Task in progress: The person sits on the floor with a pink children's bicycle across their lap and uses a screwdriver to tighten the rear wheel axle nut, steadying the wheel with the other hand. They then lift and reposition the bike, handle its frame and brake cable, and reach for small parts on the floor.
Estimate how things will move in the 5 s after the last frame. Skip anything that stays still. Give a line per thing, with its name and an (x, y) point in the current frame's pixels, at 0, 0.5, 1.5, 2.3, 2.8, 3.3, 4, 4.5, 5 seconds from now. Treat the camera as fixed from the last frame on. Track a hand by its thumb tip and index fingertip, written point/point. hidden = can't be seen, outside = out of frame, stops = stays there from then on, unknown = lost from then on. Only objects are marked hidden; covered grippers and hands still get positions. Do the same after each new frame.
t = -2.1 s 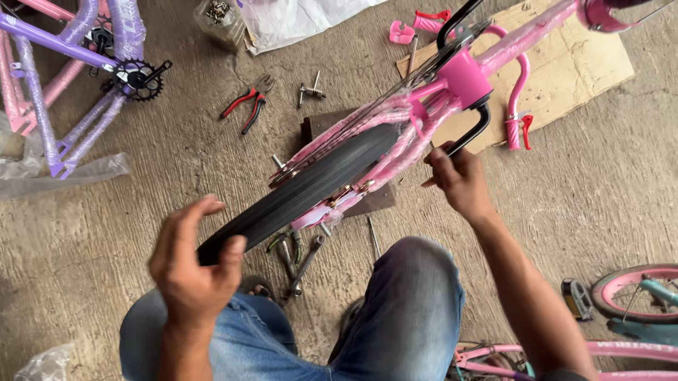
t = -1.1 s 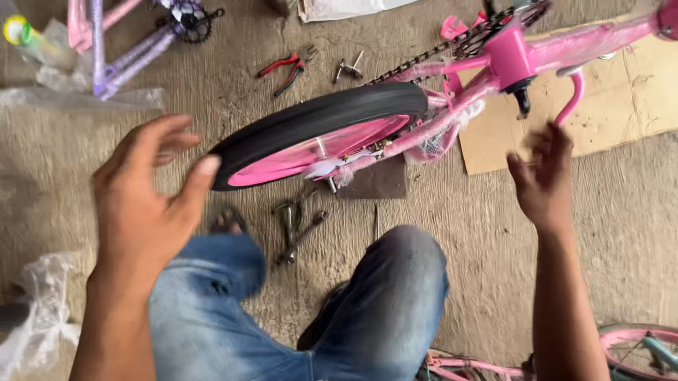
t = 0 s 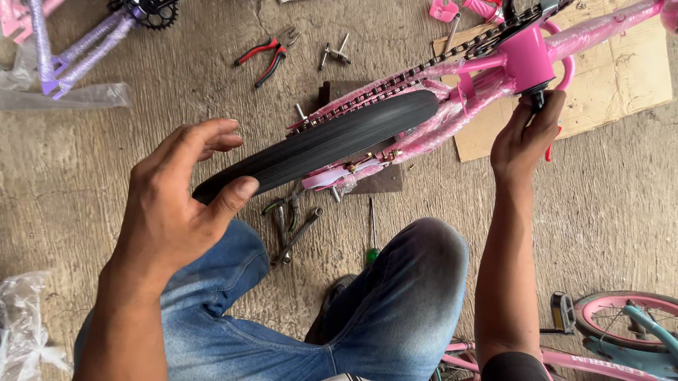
pink children's bicycle: (466, 90) (462, 91) (462, 94) (458, 97) (456, 93) (469, 94) (419, 153) (372, 161) (405, 151)
left hand: (258, 186)/(231, 127) (288, 210)/(255, 134) (314, 178)/(304, 129) (256, 199)/(205, 181) (238, 199)/(202, 178) (247, 196)/(243, 144) (298, 106)/(305, 100) (307, 129)/(300, 132) (309, 138)/(304, 137)
right hand: (534, 98)/(530, 105) (539, 95)/(533, 106) (543, 98)/(537, 98) (540, 99)/(534, 96) (541, 98)/(534, 97) (565, 111)/(587, 102) (557, 138)/(572, 124) unknown

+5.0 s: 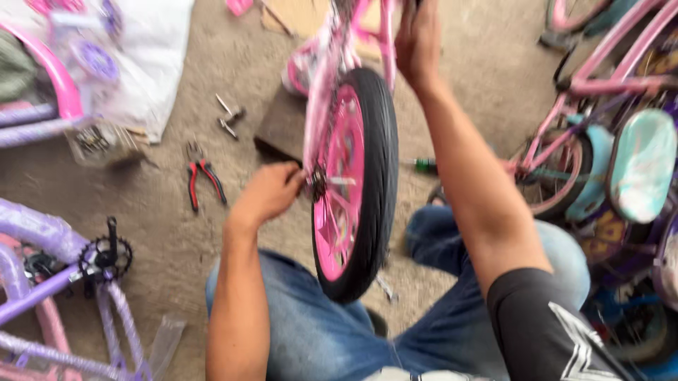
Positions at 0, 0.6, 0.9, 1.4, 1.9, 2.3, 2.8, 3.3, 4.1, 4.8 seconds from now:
pink children's bicycle: (355, 95) (351, 25) (348, 29) (354, 34) (354, 30) (353, 29) (355, 32) (358, 34) (363, 32) (358, 42)
left hand: (305, 172)/(299, 176) (290, 165)/(285, 179) (310, 142)/(298, 121) (319, 136)/(301, 114) (316, 137)/(292, 110) (320, 135)/(293, 104) (322, 132)/(304, 109) (323, 112)/(302, 84) (337, 62)/(289, 36) (331, 83)/(303, 58)

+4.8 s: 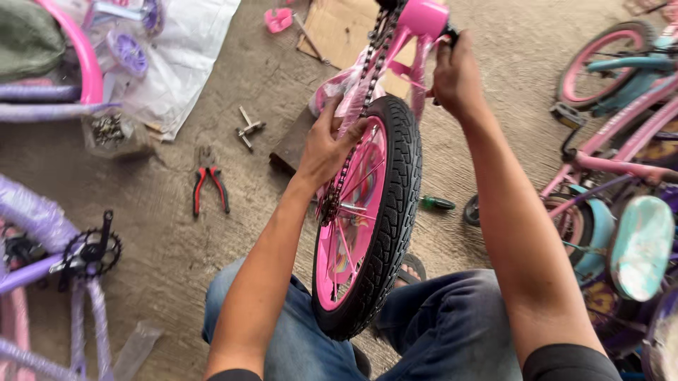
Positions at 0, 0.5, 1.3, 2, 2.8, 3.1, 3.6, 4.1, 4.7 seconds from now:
pink children's bicycle: (392, 90) (380, 99) (372, 102) (364, 108) (383, 105) (386, 107) (392, 97) (393, 97) (410, 48)
left hand: (364, 126)/(337, 95) (350, 136)/(344, 144) (341, 137)/(341, 143) (336, 139)/(326, 126) (370, 269)/(324, 222) (370, 260)/(331, 211) (389, 247)/(353, 197) (403, 244)/(363, 188) (400, 240)/(357, 188)
right hand: (444, 40)/(446, 42) (429, 51)/(433, 47) (423, 48)/(425, 40) (423, 59)/(412, 67) (436, 195)/(427, 159) (397, 185)/(397, 161) (385, 171)/(392, 162) (391, 166)/(396, 161) (392, 160)/(392, 150)

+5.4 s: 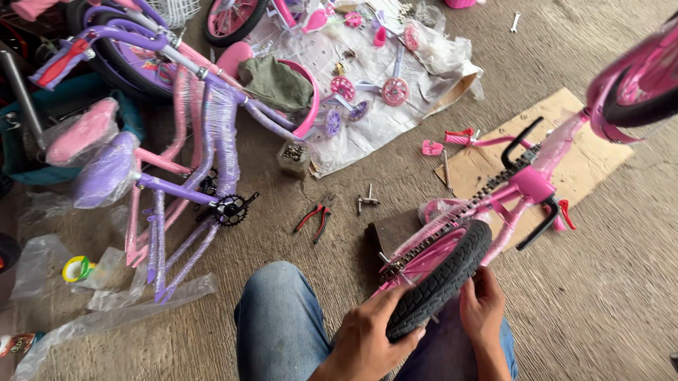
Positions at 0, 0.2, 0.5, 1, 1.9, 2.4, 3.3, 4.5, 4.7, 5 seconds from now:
pink children's bicycle: (519, 196) (519, 194) (518, 192) (519, 193) (519, 192) (519, 195) (518, 194) (510, 204) (508, 206) (513, 199)
left hand: (422, 330)/(410, 281) (416, 335)/(405, 287) (418, 334)/(409, 285) (417, 335)/(407, 287) (416, 336)/(406, 285) (416, 336)/(406, 287) (416, 332)/(406, 285) (408, 340)/(401, 287) (405, 342)/(397, 296) (406, 337)/(395, 293)
right hand: (468, 276)/(468, 268) (471, 276)/(469, 267) (472, 273)/(471, 265) (474, 276)/(472, 269) (472, 275)/(470, 270) (469, 272)/(468, 269) (470, 275)/(469, 267) (455, 283)/(460, 278) (475, 282)/(466, 277) (482, 259)/(474, 265)

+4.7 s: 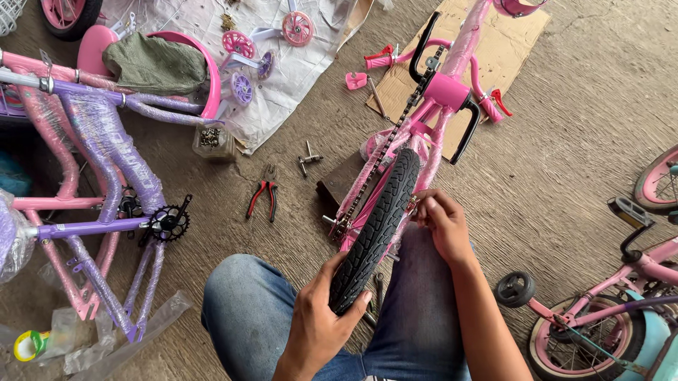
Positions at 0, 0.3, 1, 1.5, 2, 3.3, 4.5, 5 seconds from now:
pink children's bicycle: (432, 119) (435, 110) (437, 111) (448, 110) (441, 105) (468, 161) (459, 53) (459, 53)
curved pink fender with wire stay: (209, 59) (209, 59) (209, 59) (209, 59) (209, 59) (181, 31) (300, 32) (292, 131)
left hand: (368, 293)/(349, 252) (368, 287)/(347, 249) (376, 298)/(355, 261) (375, 316)/(335, 286) (360, 349)/(350, 324) (209, 82)/(187, 75) (400, 369)/(344, 350) outside
right hand: (426, 203)/(417, 201) (427, 179)/(422, 186) (428, 188)/(419, 184) (434, 205)/(430, 216) (416, 215)/(431, 220) (457, 249)/(486, 247) (440, 252)/(412, 247) outside/(329, 339)

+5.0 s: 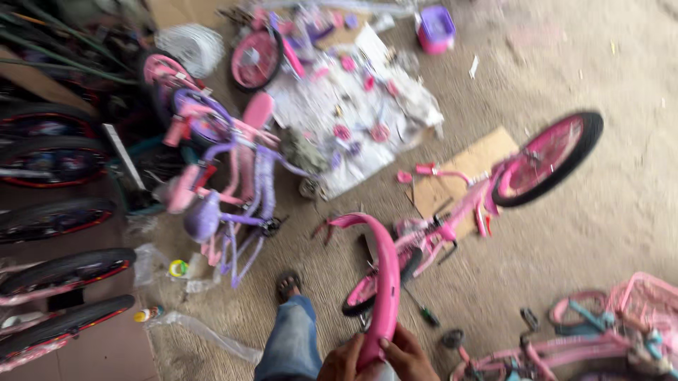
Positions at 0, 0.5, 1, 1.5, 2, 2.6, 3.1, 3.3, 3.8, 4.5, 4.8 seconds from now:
curved pink fender with wire stay: (388, 265) (290, 244) (285, 209) (334, 173) (347, 135) (329, 76) outside outside outside outside outside
left hand: (380, 361)/(369, 335) (281, 244)/(271, 227) (281, 158)/(261, 137) (306, 118)/(305, 111) (271, 58)/(266, 55) (313, 89)/(327, 91) (306, 91)/(311, 102) (294, 76)/(293, 83) (335, 43)/(334, 53) (394, 9)/(391, 24) outside
right hand: (381, 338)/(373, 318) (352, 335)/(335, 310) (349, 316)/(333, 292) (399, 268)/(385, 245) (384, 233)/(383, 223) (380, 170)/(375, 170) (455, 124)/(438, 131) (498, 93)/(471, 103) (565, 9)/(539, 15) outside outside

